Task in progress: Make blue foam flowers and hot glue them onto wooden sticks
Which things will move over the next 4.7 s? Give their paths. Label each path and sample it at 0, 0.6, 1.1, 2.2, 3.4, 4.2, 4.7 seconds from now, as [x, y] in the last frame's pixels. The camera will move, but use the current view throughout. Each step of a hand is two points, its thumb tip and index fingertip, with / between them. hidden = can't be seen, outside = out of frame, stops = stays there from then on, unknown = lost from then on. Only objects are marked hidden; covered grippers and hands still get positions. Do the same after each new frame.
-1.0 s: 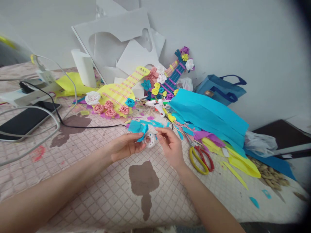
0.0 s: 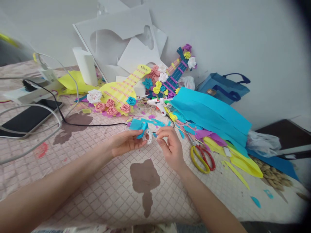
small folded blue flower piece: [142, 131] [147, 135] [148, 138] [147, 140] [147, 141] [150, 137] [149, 138]
white thread spool: [147, 137] [146, 144] [147, 148] [148, 148] [148, 151] [149, 145] [147, 146]
left hand: [148, 133]/[151, 132] [150, 138]/[151, 139] [152, 142]/[154, 143] [150, 143]/[154, 142] [150, 144]/[152, 139] [152, 139]/[155, 138] [151, 139]/[153, 140]
right hand: [166, 139]/[165, 142] [158, 143]/[156, 145] [157, 142]/[156, 143] [159, 141]/[156, 142] [157, 140]/[159, 137] [160, 141]/[160, 135] [158, 142]/[155, 138]

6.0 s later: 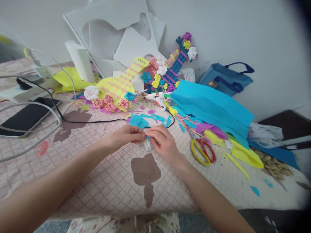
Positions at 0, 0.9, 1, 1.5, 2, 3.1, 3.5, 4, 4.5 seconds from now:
small folded blue flower piece: [146, 137] [145, 138] [146, 138] [147, 133] [148, 133] [147, 131] [144, 126] stops
white thread spool: [148, 144] [147, 146] [146, 144] [149, 142] [145, 142] [146, 142] [145, 135] stops
right hand: [158, 138]/[149, 137] [157, 138]/[150, 138] [158, 137]/[151, 136] [160, 136]/[154, 135] [158, 136]/[154, 134] [160, 133]/[158, 131] [151, 139]/[153, 142] [151, 141]/[155, 144] [150, 142]/[155, 145]

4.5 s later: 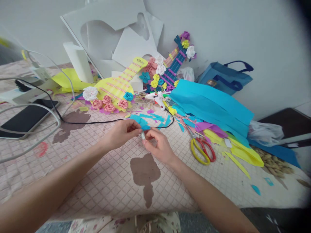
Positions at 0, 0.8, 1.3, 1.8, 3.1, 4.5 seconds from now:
small folded blue flower piece: [143, 127] [143, 126] [142, 122] [141, 123] [143, 117] [148, 129]
white thread spool: [143, 137] [143, 135] [142, 130] [142, 135] [136, 130] [139, 145]
red and yellow scissors: [200, 146] [200, 146] [200, 146] [197, 144] hidden [177, 151]
left hand: [148, 132]/[145, 133] [147, 130]/[145, 133] [145, 125]/[145, 124] [145, 126]/[145, 128] [148, 122]/[146, 123] [153, 133]/[149, 132]
right hand: [149, 142]/[154, 145] [149, 141]/[153, 145] [184, 132]/[182, 134] [208, 147]/[211, 147] unknown

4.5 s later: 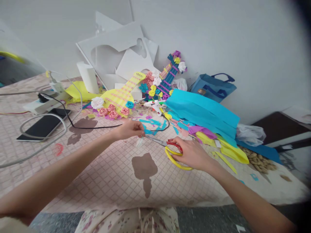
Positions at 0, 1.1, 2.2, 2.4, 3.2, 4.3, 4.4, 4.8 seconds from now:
small folded blue flower piece: [147, 132] [147, 138] [141, 126] [142, 128] [145, 140] [141, 153] stops
white thread spool: [140, 145] [146, 151] [146, 151] [147, 150] [154, 139] [152, 134] stops
red and yellow scissors: [172, 150] [172, 150] [186, 146] stops
left hand: [151, 135]/[148, 134] [153, 144]/[151, 140] [148, 131]/[142, 133] [146, 130]/[142, 132] [149, 139]/[146, 143] [153, 140]/[154, 134] [153, 140]/[155, 134] [153, 137]/[156, 136]
right hand: [178, 155]/[179, 146] [179, 155]/[178, 146] [162, 149]/[165, 147] [155, 150]/[158, 149] [162, 139]/[162, 137] stops

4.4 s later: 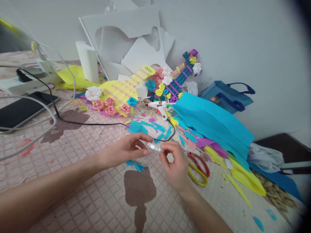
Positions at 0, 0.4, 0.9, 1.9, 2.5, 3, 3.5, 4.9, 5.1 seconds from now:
white thread spool: [155, 148] [154, 148] [148, 152] [142, 152] [151, 145] [153, 146] stops
left hand: [156, 153]/[159, 144] [156, 150]/[159, 146] [157, 154]/[157, 153] [156, 157]/[150, 155] [153, 151]/[151, 146] [154, 155]/[155, 152] [154, 152]/[155, 147] [157, 151]/[156, 149] [157, 152]/[158, 149]
right hand: [169, 153]/[168, 151] [168, 153]/[166, 152] [164, 156]/[158, 154] [155, 162]/[151, 157] [155, 157]/[157, 155] stops

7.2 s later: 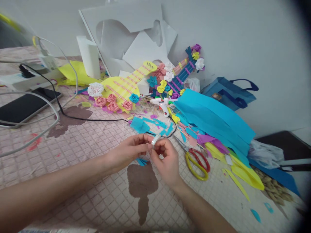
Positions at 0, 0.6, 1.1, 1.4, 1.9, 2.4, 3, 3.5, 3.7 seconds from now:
left hand: [161, 147]/[161, 145] [161, 149]/[161, 145] [155, 142]/[158, 144] [155, 145]/[157, 145] [155, 145]/[156, 147] [162, 146]/[161, 146] [157, 142]/[156, 141] [155, 145]/[157, 146] [155, 143]/[156, 146]

